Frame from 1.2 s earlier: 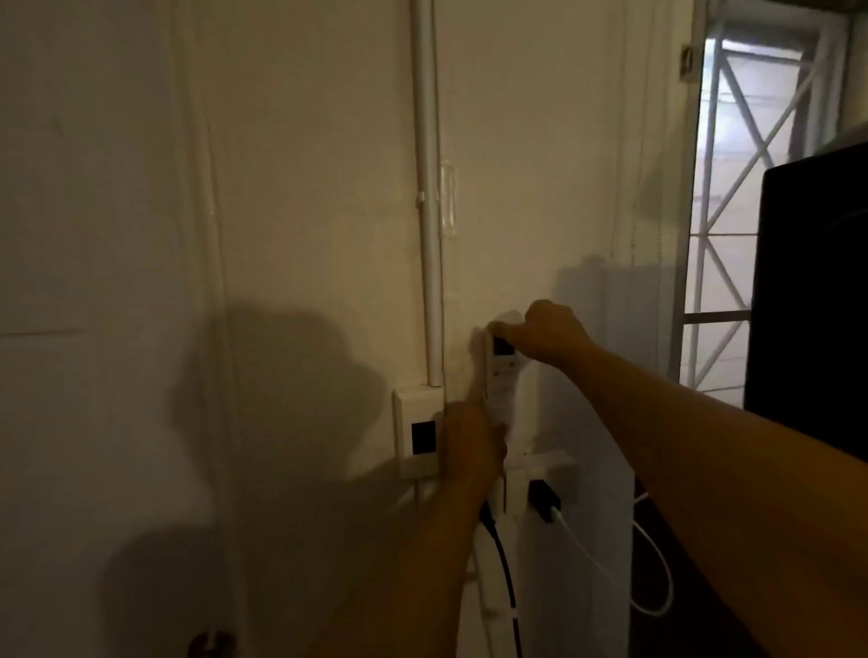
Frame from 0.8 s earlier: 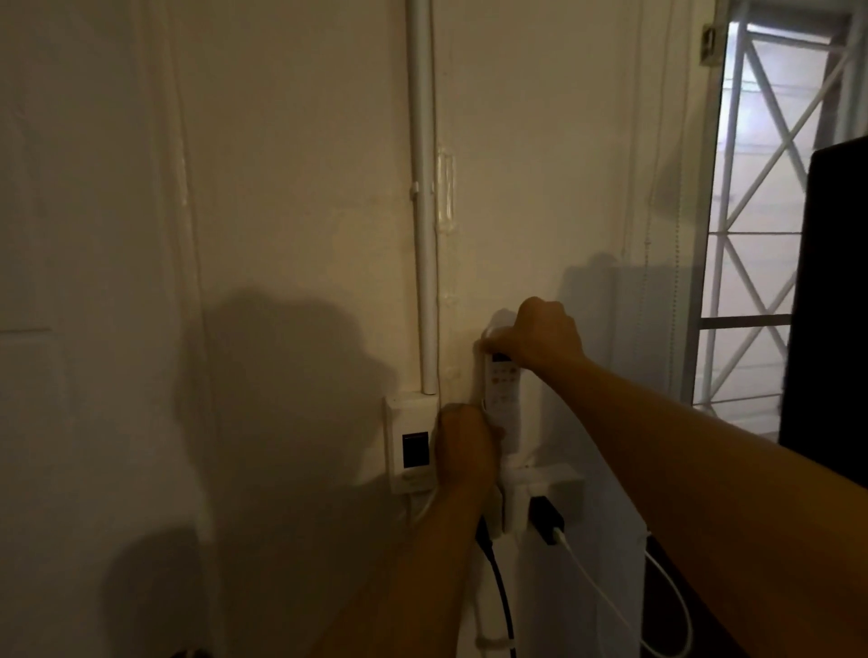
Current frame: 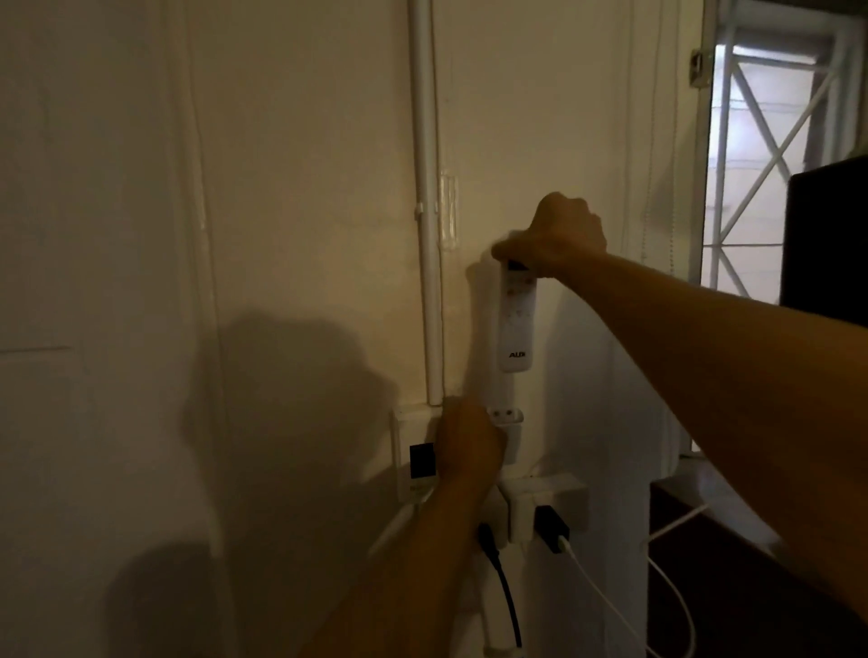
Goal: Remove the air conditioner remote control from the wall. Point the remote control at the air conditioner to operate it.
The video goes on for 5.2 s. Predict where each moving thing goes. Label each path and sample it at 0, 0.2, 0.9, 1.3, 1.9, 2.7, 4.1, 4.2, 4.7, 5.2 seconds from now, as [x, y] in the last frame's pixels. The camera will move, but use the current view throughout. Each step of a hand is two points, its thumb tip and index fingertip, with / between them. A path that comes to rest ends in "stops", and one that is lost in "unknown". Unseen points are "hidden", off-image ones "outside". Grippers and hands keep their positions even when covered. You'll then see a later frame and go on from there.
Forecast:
white air conditioner remote control: [517, 307] [524, 321] [496, 223] [559, 97] outside outside outside outside outside [570, 210]
left hand: [482, 420]/[489, 431] [503, 344]/[504, 352] [510, 255]/[501, 249] [566, 120]/[566, 151] outside outside outside outside outside [569, 275]/[549, 253]
right hand: [488, 251]/[531, 245] [493, 259]/[538, 256] [531, 232]/[521, 226] [600, 149]/[580, 137] outside outside outside outside outside [536, 145]/[592, 138]

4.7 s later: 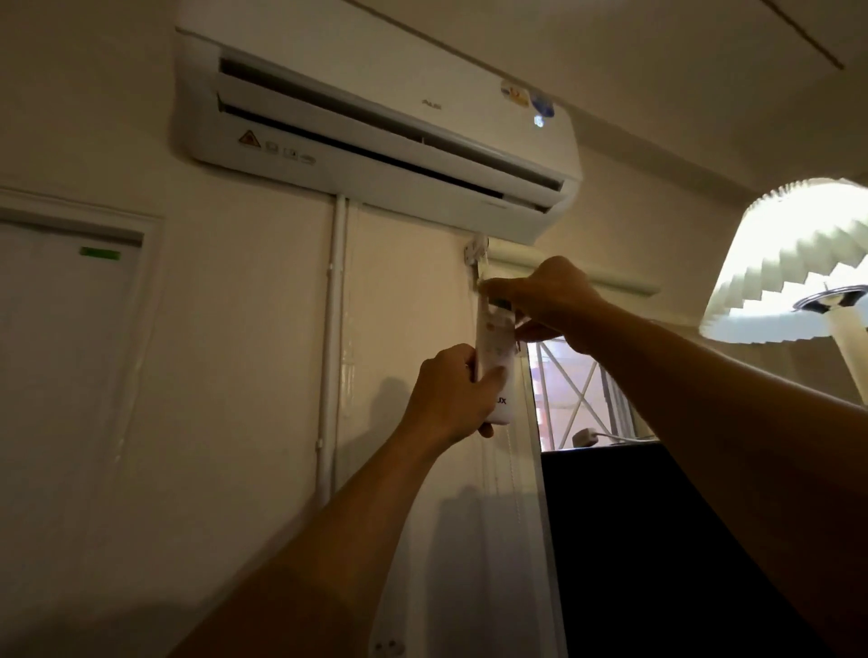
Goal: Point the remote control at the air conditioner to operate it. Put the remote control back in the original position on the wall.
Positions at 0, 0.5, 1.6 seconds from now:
white air conditioner remote control: [496, 353] [421, 466] [390, 595]
left hand: [506, 364]/[492, 370] [423, 514]/[412, 493] [387, 643]/[374, 652]
right hand: [479, 288]/[503, 305] [393, 429]/[430, 422] [369, 563]/[405, 556]

